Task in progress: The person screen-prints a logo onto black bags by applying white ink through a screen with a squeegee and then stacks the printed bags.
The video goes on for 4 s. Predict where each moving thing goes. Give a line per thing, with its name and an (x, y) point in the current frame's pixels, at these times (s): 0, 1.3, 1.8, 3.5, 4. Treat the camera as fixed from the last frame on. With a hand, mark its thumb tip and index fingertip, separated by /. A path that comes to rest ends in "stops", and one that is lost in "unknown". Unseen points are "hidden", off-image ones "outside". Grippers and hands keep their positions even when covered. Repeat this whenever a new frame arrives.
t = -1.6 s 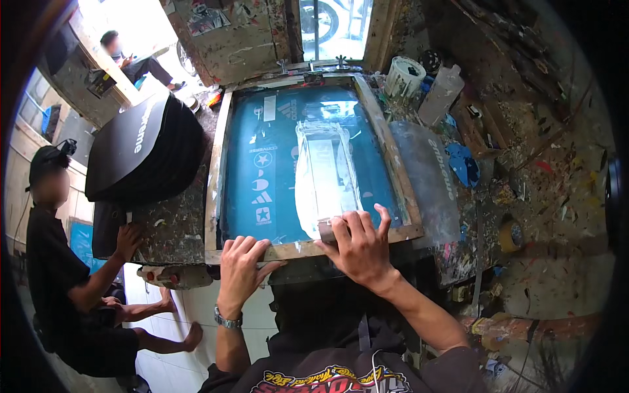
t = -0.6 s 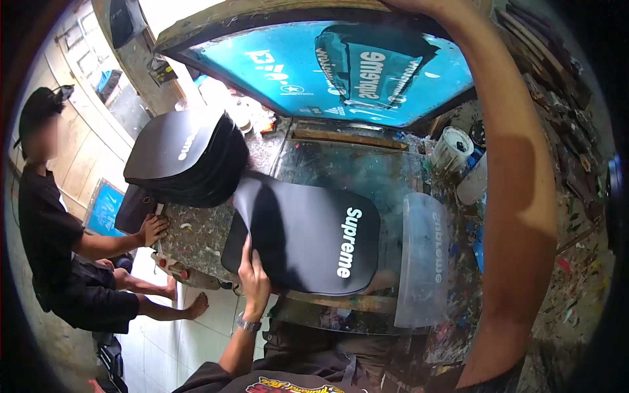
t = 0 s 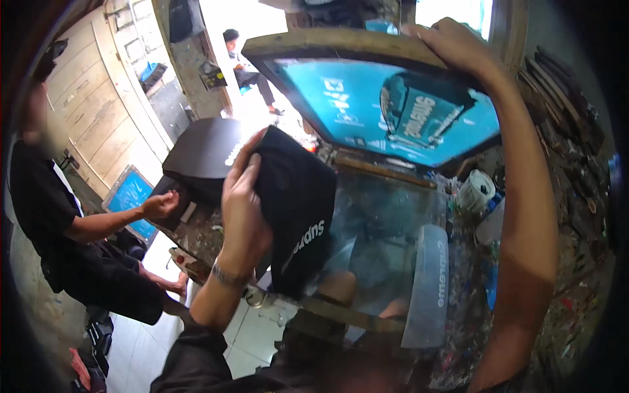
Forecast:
wooden screen-printing frame with blue mesh: (378, 103) (390, 94) (374, 102) (395, 100) (387, 102)
black bag panel with Supreme logo: (295, 211) (221, 145) (221, 145) hidden hidden
black bag panel with Supreme logo: (206, 149) (288, 245) (287, 251) (330, 254) (330, 254)
translucent alignment film with Supreme logo: (427, 285) (427, 285) (389, 272) (408, 290) (392, 285)
left hand: (250, 152)/(257, 131) (231, 191)/(222, 171) (344, 335)/(335, 317) (351, 318)/(357, 300) (343, 310)/(340, 282)
right hand: (403, 31)/(433, 49) (423, 26)/(451, 44) (406, 21)/(426, 26) (410, 22)/(429, 32) (406, 15)/(421, 26)

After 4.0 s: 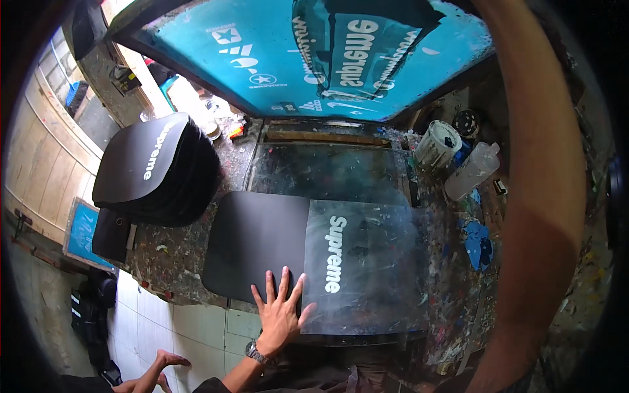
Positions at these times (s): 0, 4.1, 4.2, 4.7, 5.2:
wooden screen-printing frame with blue mesh: (310, 54) (320, 64) (314, 47) (320, 211) (315, 225)
small wooden squeegee: hidden hidden hidden (342, 271) (332, 300)
translucent alignment film with Supreme logo: (362, 267) (371, 268) (380, 259) (435, 255) (435, 255)
left hand: (314, 305)/(302, 277) (343, 327)/(325, 289) (389, 321)/(384, 284) (226, 275)/(228, 249) (279, 329)/(274, 311)
right hand: outside outside outside (319, 278)/(356, 261) (340, 309)/(336, 298)

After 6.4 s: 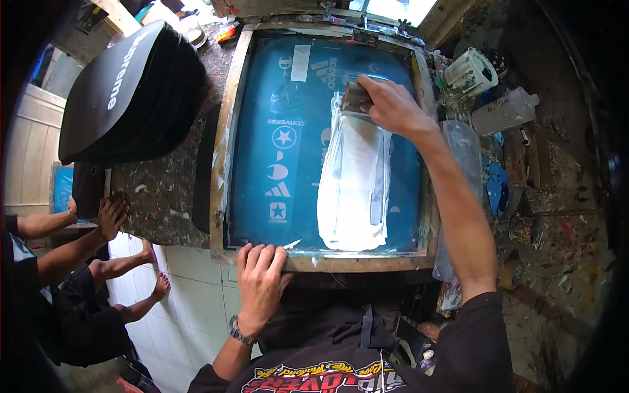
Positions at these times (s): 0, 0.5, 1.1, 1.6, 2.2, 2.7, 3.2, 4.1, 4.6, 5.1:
wooden screen-printing frame with blue mesh: (326, 142) (324, 142) (337, 146) (345, 146) (344, 150) outside outside outside outside outside
small wooden squeegee: (357, 99) (352, 185) (352, 245) (356, 252) (355, 252) hidden hidden hidden hidden hidden
black bag panel with Supreme logo: (299, 173) (299, 173) (299, 173) (299, 173) (299, 173) (299, 173) (292, 173) (141, 12) (142, 116) (129, 129)
left hand: (287, 276)/(283, 250) (281, 280)/(280, 252) (289, 264)/(279, 248) (293, 267)/(277, 252) (289, 279)/(266, 262) (420, 298)/(433, 268) (223, 225)/(196, 212) unknown
right hand: (373, 97)/(362, 85) (370, 189)/(357, 175) (364, 254)/(355, 242) (347, 263)/(359, 247) (338, 272)/(362, 257) unknown

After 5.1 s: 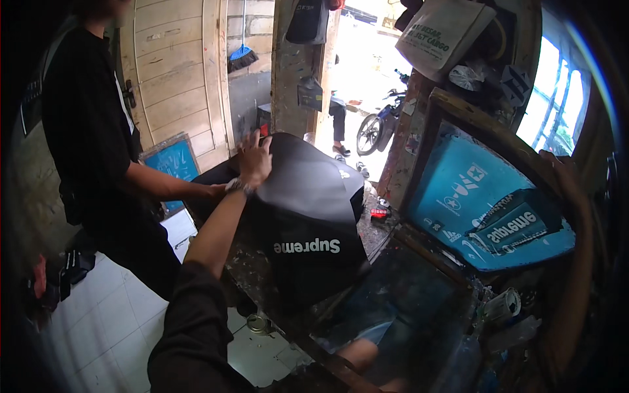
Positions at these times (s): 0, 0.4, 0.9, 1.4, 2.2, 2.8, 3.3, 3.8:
wooden screen-printing frame with blue mesh: (491, 192) (498, 199) (496, 202) (503, 208) (511, 217) (507, 214) (500, 211) (503, 209)
black bag panel with Supreme logo: (310, 293) (317, 286) (316, 277) (324, 304) (389, 262) (374, 349) (373, 344) (376, 330)
translucent alignment film with Supreme logo: (463, 391) (463, 391) (463, 391) (463, 391) (463, 391) (463, 391) (463, 388) (417, 372)
left hand: (267, 154)/(266, 137) (297, 295)/(277, 285) (295, 295)/(274, 284) (326, 374)/(315, 372) (381, 334)/(405, 317) (348, 371)/(357, 337) outside (354, 379)/(365, 355)
right hand: (550, 157)/(544, 162) (549, 153)/(545, 164) (542, 148)/(547, 179) (543, 148)/(548, 180) (546, 151)/(548, 153) (546, 144)/(539, 136) (546, 145)/(548, 157) (546, 138)/(547, 142)

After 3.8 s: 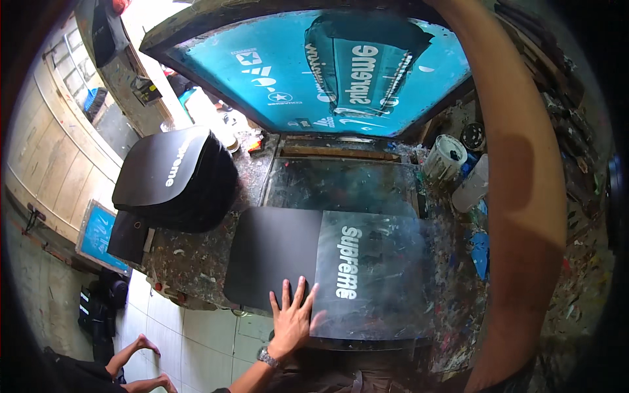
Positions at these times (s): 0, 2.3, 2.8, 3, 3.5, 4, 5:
wooden screen-printing frame with blue mesh: (324, 71) hidden (330, 80) (326, 79) (322, 78) (325, 220) (327, 237)
small wooden squeegee: hidden hidden hidden hidden hidden (340, 265) (353, 304)
translucent alignment film with Supreme logo: (374, 275) (374, 275) (374, 275) (374, 275) (380, 277) (439, 268) (439, 268)
left hand: (323, 312)/(315, 286) (318, 314)/(310, 287) (319, 314)/(310, 285) (319, 314)/(310, 285) (337, 322)/(344, 300) (260, 275)/(253, 254) (295, 335)/(294, 317)

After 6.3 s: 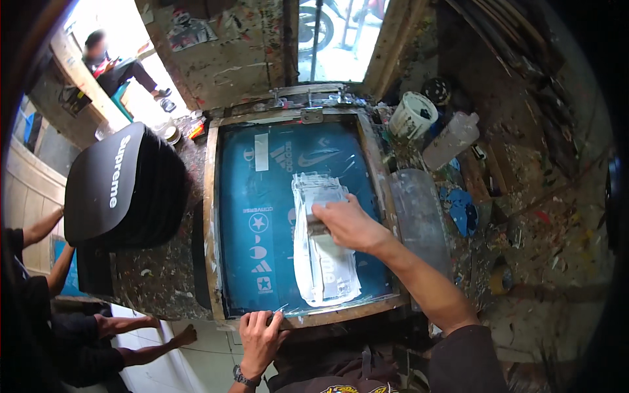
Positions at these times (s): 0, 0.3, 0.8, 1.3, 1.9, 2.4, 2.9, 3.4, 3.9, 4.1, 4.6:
wooden screen-printing frame with blue mesh: (303, 211) (307, 212) (319, 224) (321, 231) (298, 223) (278, 100) (271, 44) (275, 30) (277, 15) (282, 22) (282, 22)
small wooden squeegee: (320, 224) (322, 272) (326, 267) (334, 258) (352, 237) hidden hidden hidden hidden hidden hidden
black bag panel with Supreme logo: hidden hidden hidden hidden (286, 278) (279, 244) (281, 253) (116, 176) (106, 196) stops
left hand: (287, 333)/(281, 314) (285, 328)/(280, 311) (280, 318)/(270, 304) (277, 323)/(265, 307) (267, 302)/(226, 287) (243, 299)/(214, 289) (211, 262)/(209, 235) (45, 192)/(44, 177) (230, 260)/(208, 248) (233, 260)/(212, 247) (142, 187)/(132, 193)
right hand: (332, 224)/(322, 215) (333, 276)/(321, 265) (322, 299)/(321, 291) (306, 319)/(328, 300) (319, 251)/(376, 223) unknown

